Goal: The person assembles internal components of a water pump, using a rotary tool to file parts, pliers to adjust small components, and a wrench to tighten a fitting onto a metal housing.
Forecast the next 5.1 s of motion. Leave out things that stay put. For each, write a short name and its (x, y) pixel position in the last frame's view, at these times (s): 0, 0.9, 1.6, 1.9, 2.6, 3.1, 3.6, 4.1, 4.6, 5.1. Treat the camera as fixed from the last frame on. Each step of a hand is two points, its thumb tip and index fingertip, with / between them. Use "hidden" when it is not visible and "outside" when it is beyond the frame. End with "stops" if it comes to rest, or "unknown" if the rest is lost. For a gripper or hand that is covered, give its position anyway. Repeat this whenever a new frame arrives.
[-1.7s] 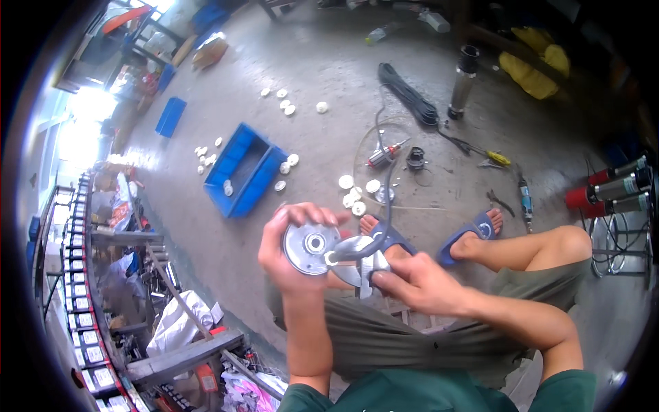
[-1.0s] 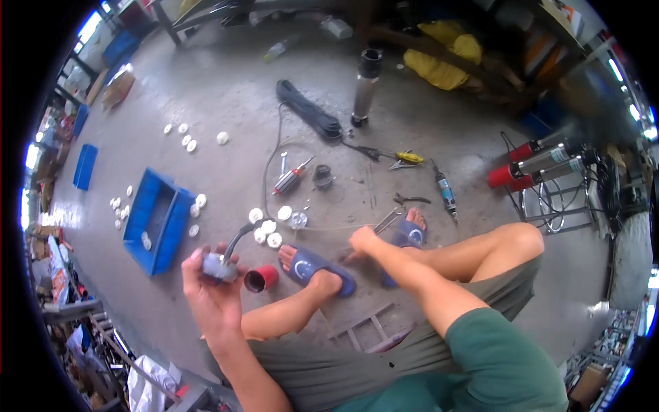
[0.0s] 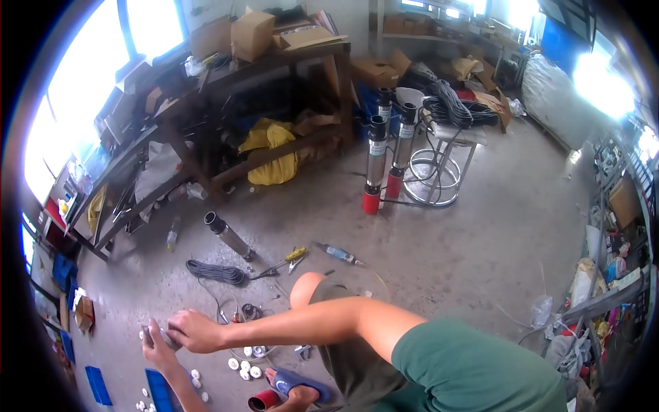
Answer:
round metal pump end cap: (160, 338) (174, 335) (173, 339) (168, 339) (145, 322) (112, 347) hidden hidden hidden (248, 48)
coiled black power cable: (217, 273) (195, 276) (181, 282) (182, 280) (215, 271) stops
coiled black power cable: hidden hidden hidden hidden hidden hidden (220, 55) (217, 48) outside hidden
left hand: (149, 322)/(154, 323) (159, 322)/(170, 324) (157, 325)/(170, 333) (150, 326)/(161, 334) (132, 312)/(138, 319) (100, 336)/(113, 341) (154, 309)/(165, 312) (190, 347)/(213, 355) (223, 200)/(238, 205) (239, 44)/(250, 46)
right hand: (170, 332)/(176, 334) (181, 336)/(172, 325) (173, 337)/(167, 331) (164, 335)/(159, 332) (149, 299)/(152, 297) (158, 57)/(164, 54) (237, 51)/(245, 42) (228, 49)/(238, 38) outside unknown

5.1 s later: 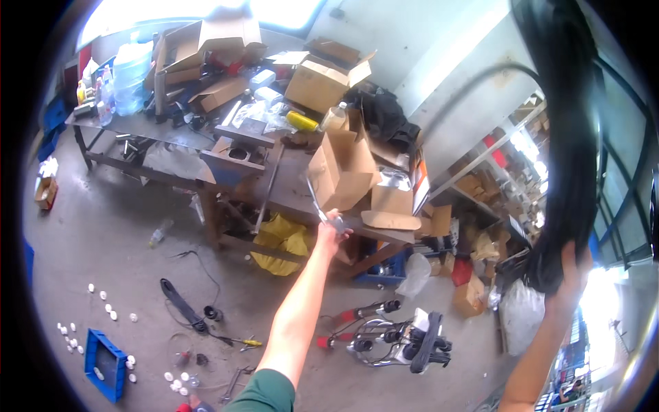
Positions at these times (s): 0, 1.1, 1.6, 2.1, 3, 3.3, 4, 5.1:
round metal pump end cap: (336, 222) (189, 379) (244, 382) (219, 399) outside outside outside outside
coiled black power cable: (564, 144) (292, 385) (280, 411) outside outside outside hidden hidden
left hand: (331, 211)/(340, 215) (179, 367)/(196, 378) (234, 372)/(245, 378) (209, 393)/(219, 392) (169, 411)/outside outside (167, 409)/(191, 404) outside/(182, 404)
right hand: (565, 246)/(572, 233) (308, 402)/(313, 398) (302, 399)/(307, 390) outside outside outside outside outside

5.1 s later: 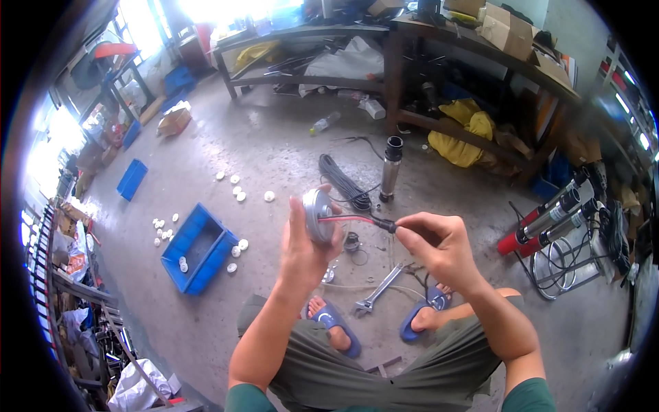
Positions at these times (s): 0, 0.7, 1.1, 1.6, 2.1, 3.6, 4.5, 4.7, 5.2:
round metal pump end cap: (318, 216) (334, 223) (365, 247) (374, 244) (373, 246) (379, 242) (331, 213) (335, 206) (306, 202)
coiled black power cable: hidden hidden (481, 281) (476, 284) (481, 282) hidden (466, 293) (466, 285) (458, 282)
left hand: (285, 198)/(324, 189) (314, 198)/(343, 203) (350, 217)/(376, 232) (367, 219)/(379, 221) (366, 218)/(379, 222) (397, 262)/(383, 214) (336, 204)/(338, 195) (340, 197)/(340, 190) (304, 187)/(310, 187)
right hand: (399, 238)/(397, 232) (392, 253)/(389, 239) (384, 253)/(386, 245) (388, 251)/(393, 247) (385, 244)/(388, 246) (407, 243)/(399, 246) (454, 270)/(446, 267) (448, 305)/(443, 298) (407, 266)/(409, 260)

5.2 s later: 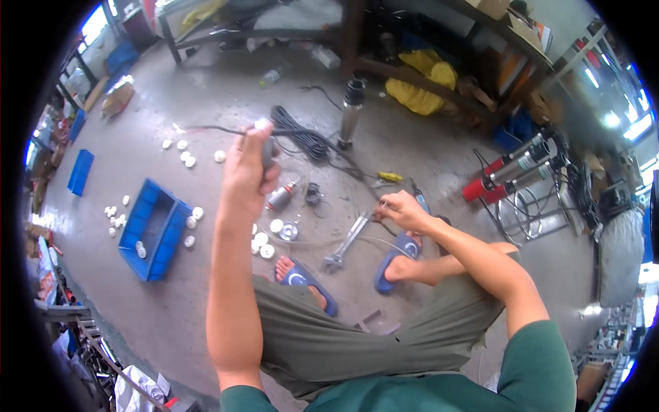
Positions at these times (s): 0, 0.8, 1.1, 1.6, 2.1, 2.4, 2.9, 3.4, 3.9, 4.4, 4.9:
round metal pump end cap: (266, 146) (355, 186) (357, 185) (357, 182) (353, 185) (360, 179) (342, 200) (338, 182) (330, 181) (308, 177) (293, 158)
coiled black power cable: (441, 225) (471, 220) (476, 219) (475, 224) (478, 224) (474, 225) (462, 229) (477, 228) (464, 230) (419, 215) (439, 226)
left hand: (264, 127)/(269, 129) (335, 162)/(362, 169) (346, 164)/(362, 159) (359, 178)/(356, 160) (365, 192)/(355, 156) (350, 178)/(350, 191) (334, 156)/(352, 181) (324, 159)/(336, 147) (330, 160)/(334, 164) (297, 148)/(300, 150) (279, 134)/(287, 134)
right hand: (378, 212)/(379, 206) (377, 186)/(375, 168) (381, 188)/(382, 173) (373, 179)/(374, 185) (367, 196)/(361, 208) (373, 192)/(381, 176) (356, 213)/(360, 202) (349, 213)/(354, 195) (341, 210)/(345, 200) (347, 243)/(345, 235) (355, 256)/(362, 248)

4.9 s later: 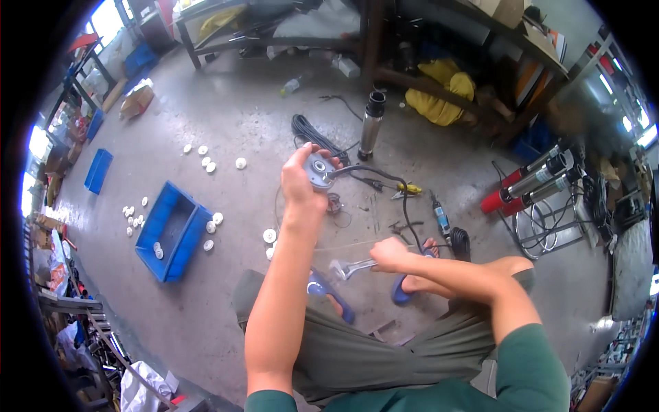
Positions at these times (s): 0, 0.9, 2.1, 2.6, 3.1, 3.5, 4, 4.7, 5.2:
round metal pump end cap: (319, 171) (356, 197) (360, 213) (365, 204) (330, 195) (346, 210) (347, 213) (336, 202) (359, 207)
adjustable wrench: (366, 265) (399, 227) (405, 231) (392, 275) (391, 221) (392, 227) (388, 232) (389, 290) (403, 239)
coiled black power cable: (460, 244) (493, 252) (497, 254) (503, 258) (499, 254) (490, 251) (486, 256) (505, 263) (511, 256)
left hand: (305, 146)/(314, 147) (348, 166)/(361, 166) (367, 178)/(378, 184) (339, 163)/(349, 162) (321, 154)/(335, 160) (350, 172)/(359, 177) (353, 173)/(362, 181) (325, 168)/(335, 164) (352, 163)/(362, 169)
right hand: (375, 267)/(382, 260) (399, 230)/(401, 241) (394, 249)/(405, 235) (387, 223)/(376, 269) (382, 226)/(390, 238) (387, 238)/(395, 229) (384, 238)/(388, 234) (371, 234)/(370, 278) (392, 239)/(387, 243)

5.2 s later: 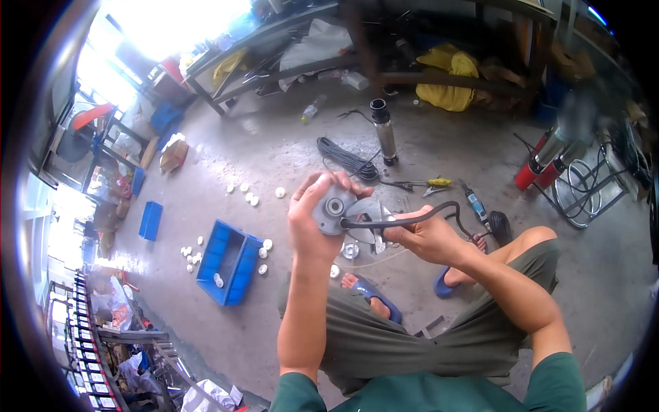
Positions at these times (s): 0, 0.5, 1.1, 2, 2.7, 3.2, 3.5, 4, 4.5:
round metal pump end cap: (334, 210) (313, 201) (324, 193) (328, 193) (331, 194) (330, 203) (335, 191) (324, 204) (345, 197)
adjustable wrench: (385, 230) (381, 241) (382, 249) (372, 278) (387, 247) (373, 240) (376, 268) (387, 233) (392, 245)
left hand: (319, 178)/(330, 180) (297, 174)/(307, 174) (317, 167)/(325, 171) (320, 171)/(326, 169) (318, 165)/(329, 169) (318, 172)/(329, 176) (320, 166)/(332, 171) (301, 178)/(315, 179) (336, 169)/(341, 174)
right hand: (381, 232)/(387, 237) (377, 242)/(390, 263) (374, 235)/(377, 259) (366, 234)/(364, 274) (374, 236)/(386, 260) (370, 239)/(379, 260) (372, 232)/(368, 262) (389, 232)/(398, 250) (390, 231)/(396, 261)

